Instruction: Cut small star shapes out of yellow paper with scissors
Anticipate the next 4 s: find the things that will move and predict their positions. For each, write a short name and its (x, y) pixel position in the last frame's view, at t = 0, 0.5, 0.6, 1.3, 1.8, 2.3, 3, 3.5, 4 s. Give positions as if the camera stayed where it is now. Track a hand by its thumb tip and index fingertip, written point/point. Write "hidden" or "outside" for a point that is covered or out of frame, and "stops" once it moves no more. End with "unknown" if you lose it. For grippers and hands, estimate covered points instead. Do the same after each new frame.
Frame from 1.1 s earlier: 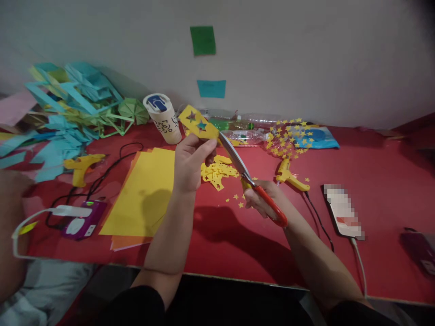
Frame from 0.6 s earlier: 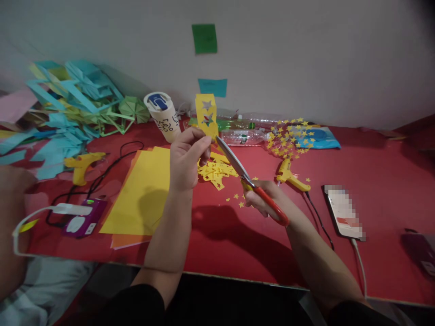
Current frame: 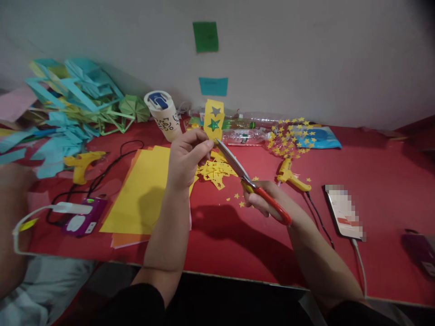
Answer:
yellow paper strip with star cutouts: (213, 121) (214, 122) (214, 122) (207, 123) (201, 125) (204, 127) (203, 127) (210, 121) (226, 114)
left hand: (211, 142)/(206, 150) (209, 144)/(204, 150) (209, 144)/(204, 150) (209, 145)/(206, 151) (217, 142)/(216, 149) (219, 143)/(218, 152) (219, 144)/(218, 152) (213, 142)/(211, 150) (216, 137)/(215, 147)

